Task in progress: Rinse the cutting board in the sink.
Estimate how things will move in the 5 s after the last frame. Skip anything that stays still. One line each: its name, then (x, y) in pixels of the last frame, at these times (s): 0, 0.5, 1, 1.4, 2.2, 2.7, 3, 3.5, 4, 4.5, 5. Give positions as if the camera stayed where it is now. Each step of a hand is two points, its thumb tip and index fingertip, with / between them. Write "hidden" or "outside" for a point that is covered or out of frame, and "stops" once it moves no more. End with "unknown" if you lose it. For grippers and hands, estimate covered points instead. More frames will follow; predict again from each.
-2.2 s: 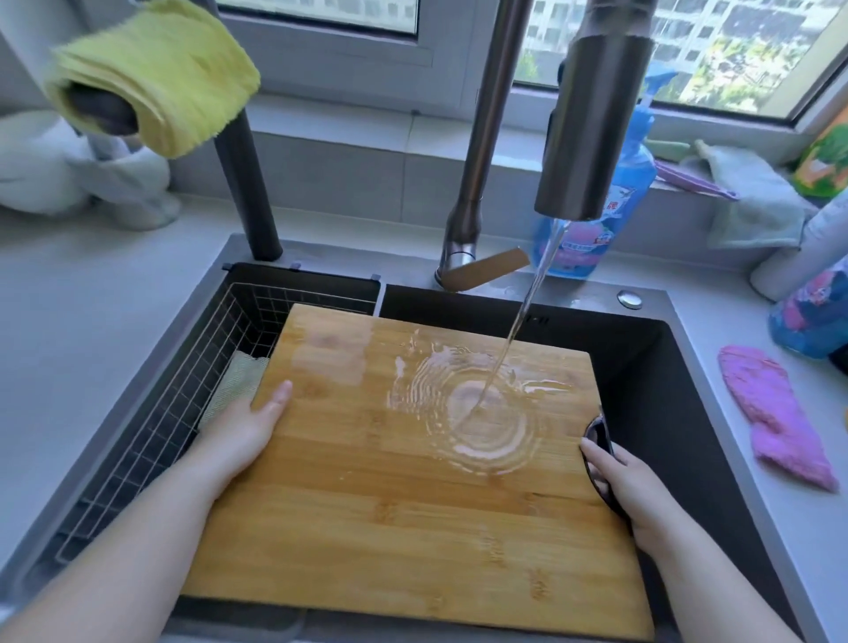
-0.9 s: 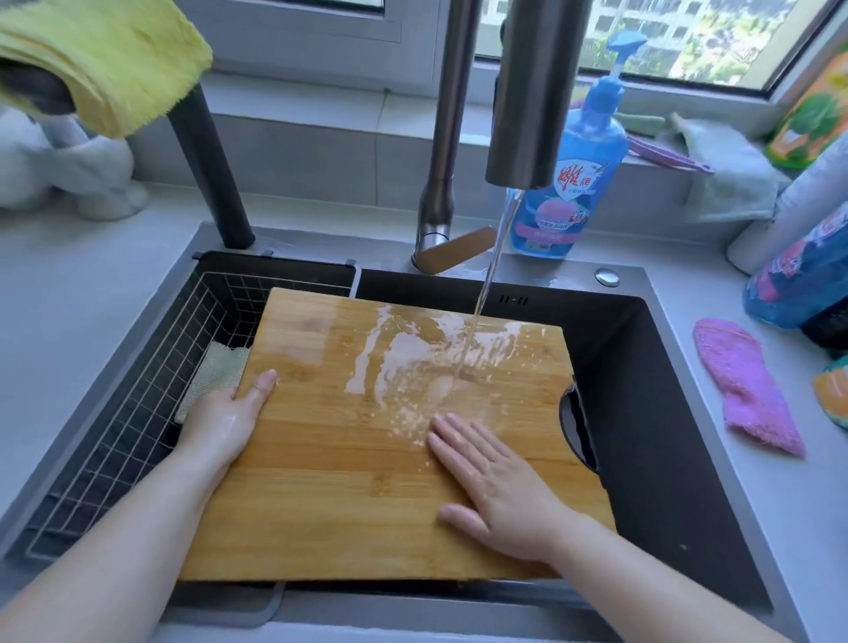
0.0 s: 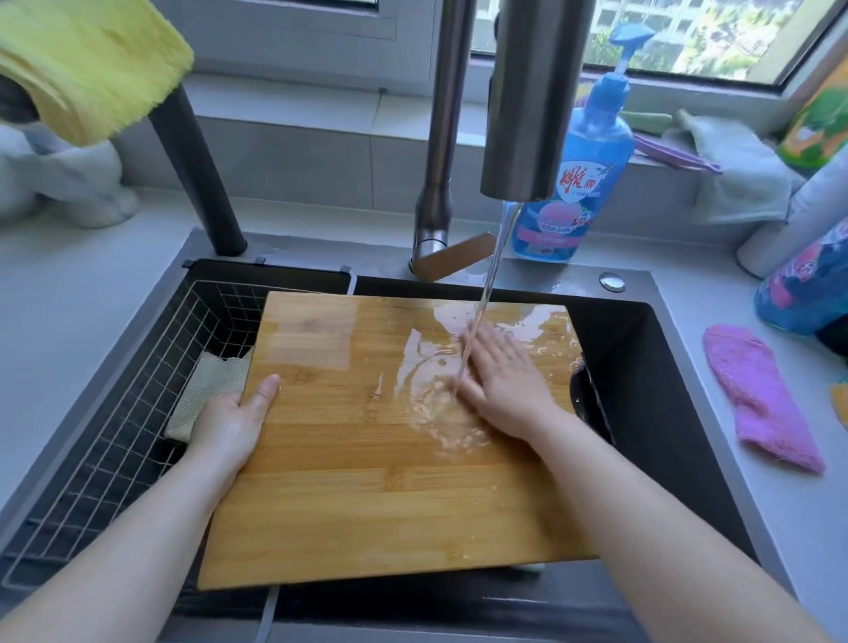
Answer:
left hand: (279, 365)/(279, 406) (276, 366)/(278, 396) (272, 362)/(260, 386) (273, 366)/(277, 392) (278, 360)/(281, 388) (277, 364)/(282, 388) (282, 362)/(292, 389) (287, 360)/(293, 393) (289, 361)/(293, 395) (287, 362)/(291, 393) (287, 365)/(298, 391)
right hand: (447, 366)/(464, 316) (490, 372)/(522, 327) (442, 359)/(472, 316) (463, 341)/(490, 304) (455, 474)/(493, 398) (393, 347)/(413, 305) (454, 340)/(486, 307) (428, 394)/(453, 340) (476, 387)/(511, 352) (407, 382)/(421, 331) (457, 365)/(473, 326)

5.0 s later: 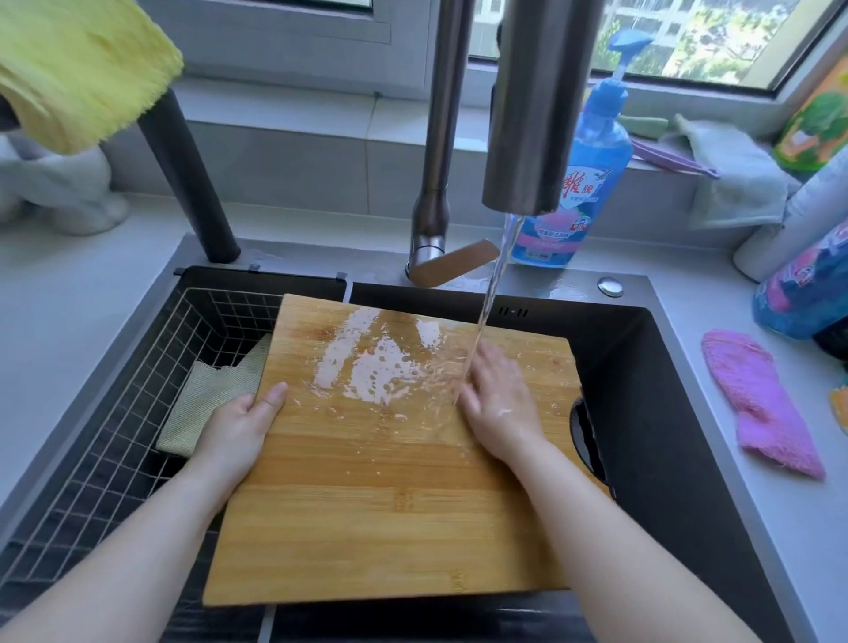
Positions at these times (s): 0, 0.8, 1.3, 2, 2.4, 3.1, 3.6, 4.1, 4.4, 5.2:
bamboo cutting board with black handle: (411, 444) (419, 440) (451, 437) (594, 434) (663, 425) (571, 471) (510, 489) (527, 500) (546, 507) (571, 502)
left hand: (283, 375)/(295, 401) (289, 372)/(303, 403) (286, 375)/(292, 408) (384, 390)/(340, 363) (375, 455)/(375, 427) (608, 394)/(570, 312) (537, 302)/(495, 227) (469, 294)/(425, 258) (523, 379)/(472, 310) (558, 384)/(521, 311)
right hand: (457, 373)/(472, 333) (479, 431)/(498, 388) (600, 394)/(602, 425) (838, 412)/(816, 388) outside (709, 410)/(704, 390) (597, 412)/(595, 403) (662, 463)/(647, 435) (689, 471)/(670, 437) (717, 470)/(700, 437)

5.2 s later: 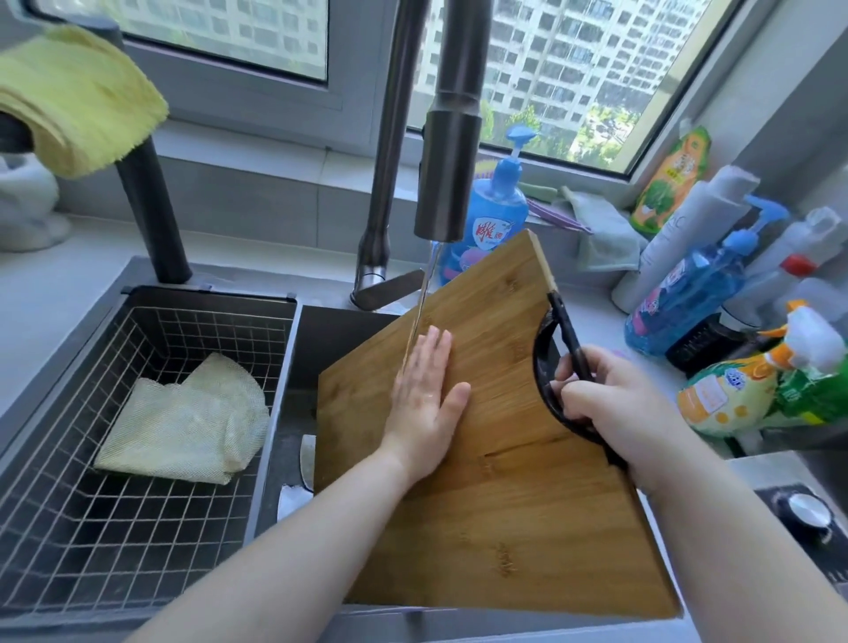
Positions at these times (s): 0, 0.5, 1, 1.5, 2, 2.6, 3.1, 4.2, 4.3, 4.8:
bamboo cutting board with black handle: (477, 444) (457, 461) (362, 487) (374, 461) (404, 437) (390, 442) (394, 445) (401, 435) (393, 437) (393, 446)
left hand: (471, 372)/(446, 321) (447, 340)/(412, 339) (371, 365)/(359, 383) (287, 391)/(304, 381) (346, 377)/(336, 362) (291, 406)/(307, 389) (272, 436)/(308, 408) (264, 489)/(302, 440) (260, 497)/(296, 442) (256, 490)/(292, 447)
right hand: (564, 409)/(555, 390) (505, 405)/(518, 404) (329, 463)/(342, 428) (315, 429)/(326, 356) (351, 310)/(366, 255) (449, 395)/(472, 377) (368, 437)/(388, 382) (406, 358)/(419, 317) (471, 365)/(488, 344) (383, 444)/(390, 413)

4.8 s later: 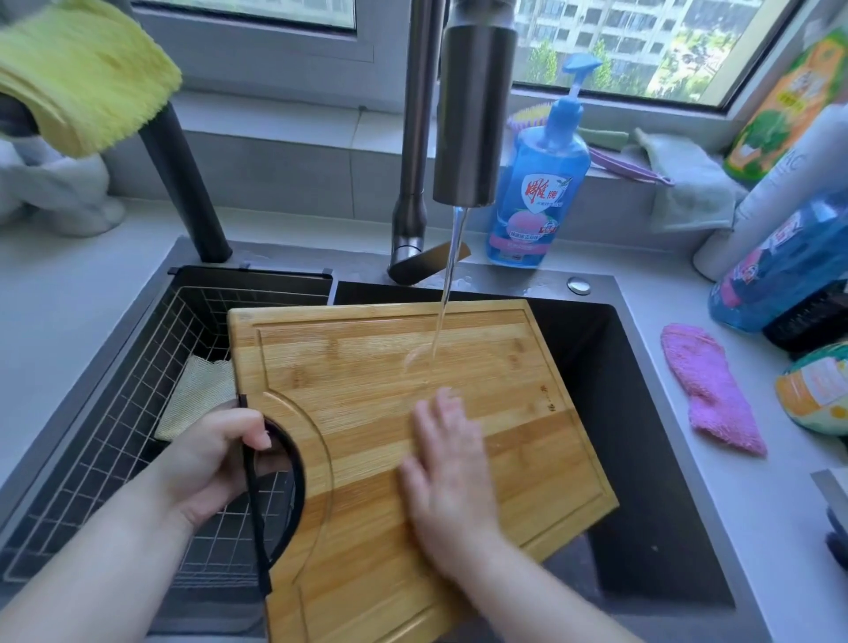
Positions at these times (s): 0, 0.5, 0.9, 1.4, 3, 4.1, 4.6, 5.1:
bamboo cutting board with black handle: (417, 444) (416, 448) (415, 451) (422, 486) (499, 523) (287, 273) (83, 360) outside
right hand: (413, 434)/(424, 398) (351, 450)/(369, 374) (403, 352)/(418, 303) (334, 449)/(357, 342) (669, 581)/(666, 602) unknown

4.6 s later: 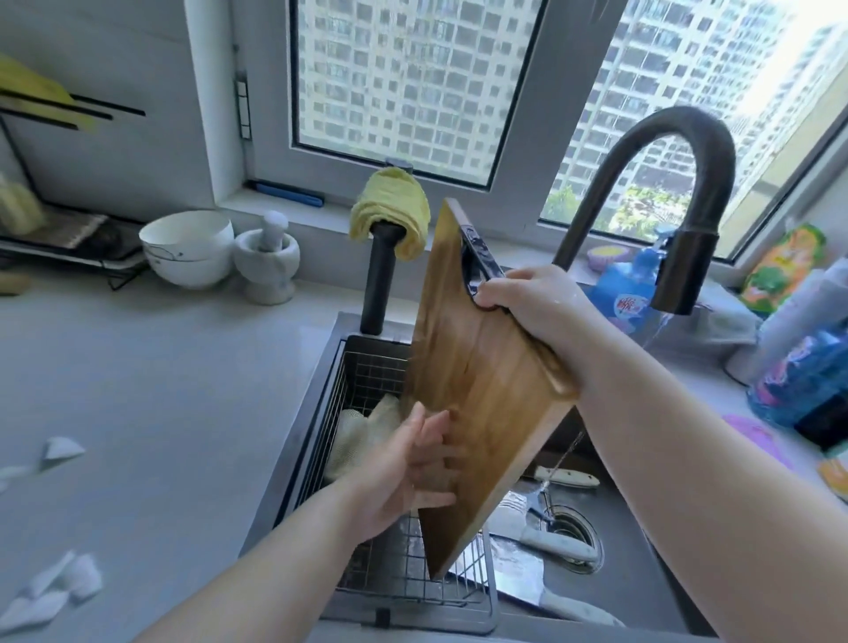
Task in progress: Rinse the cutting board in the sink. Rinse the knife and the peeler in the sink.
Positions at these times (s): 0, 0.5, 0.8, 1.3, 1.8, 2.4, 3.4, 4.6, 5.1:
bamboo cutting board with black handle: (477, 384) (452, 389) (424, 400) (331, 446) (321, 431) (320, 420) (342, 433) (397, 421) (397, 421)
shiny cleaver with white handle: (510, 573) (510, 573) (510, 573) (510, 573) (510, 573) (510, 573) (510, 573) (502, 569) (528, 573)
left hand: (430, 405)/(463, 413) (425, 217)/(454, 266) (447, 265)/(445, 279) (264, 325)/(293, 326) (236, 317)/(258, 322) (258, 304)/(272, 319) (303, 329)/(306, 317) (495, 499)/(483, 466) (489, 474)/(487, 452)
right hand: (479, 298)/(485, 309) (440, 296)/(429, 315) (403, 332)/(381, 328) (433, 393)/(425, 369) (464, 466)/(470, 440) (447, 459)/(467, 439) (457, 453)/(469, 436) (582, 605)/(561, 579) (623, 582)/(615, 584)

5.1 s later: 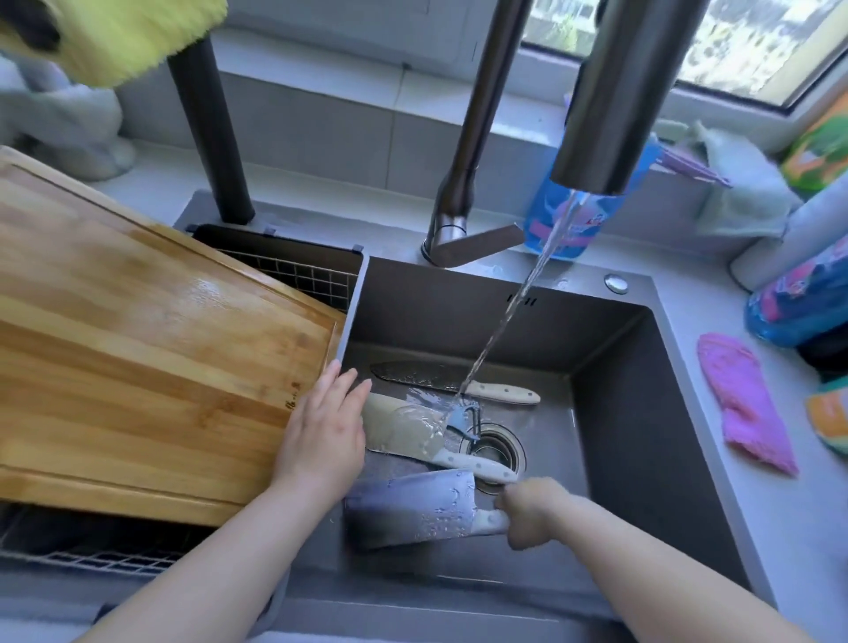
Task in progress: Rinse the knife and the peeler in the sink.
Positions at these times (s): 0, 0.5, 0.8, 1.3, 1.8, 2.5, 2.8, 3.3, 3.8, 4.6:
shiny cleaver with white handle: (417, 508) (479, 384) (478, 397) (478, 409) (476, 398) (489, 377) (481, 360) (518, 360) (522, 323) (491, 388)
left hand: (350, 416)/(362, 384) (501, 474)/(509, 406) (477, 440)/(493, 365) (508, 504)/(513, 458) (453, 426)/(475, 359) (512, 451)/(497, 451) (533, 448)/(541, 460) (524, 454)/(524, 464) (488, 407)/(472, 401) (425, 431)/(413, 413)
right hand: (517, 527)/(510, 526) (581, 488)/(595, 485) (575, 490)/(589, 493) (563, 487)/(574, 492) (557, 482)/(564, 486) (543, 486)/(559, 488) (511, 479)/(525, 487) (475, 498)/(465, 482) (558, 434)/(551, 439) (488, 410)/(479, 349)

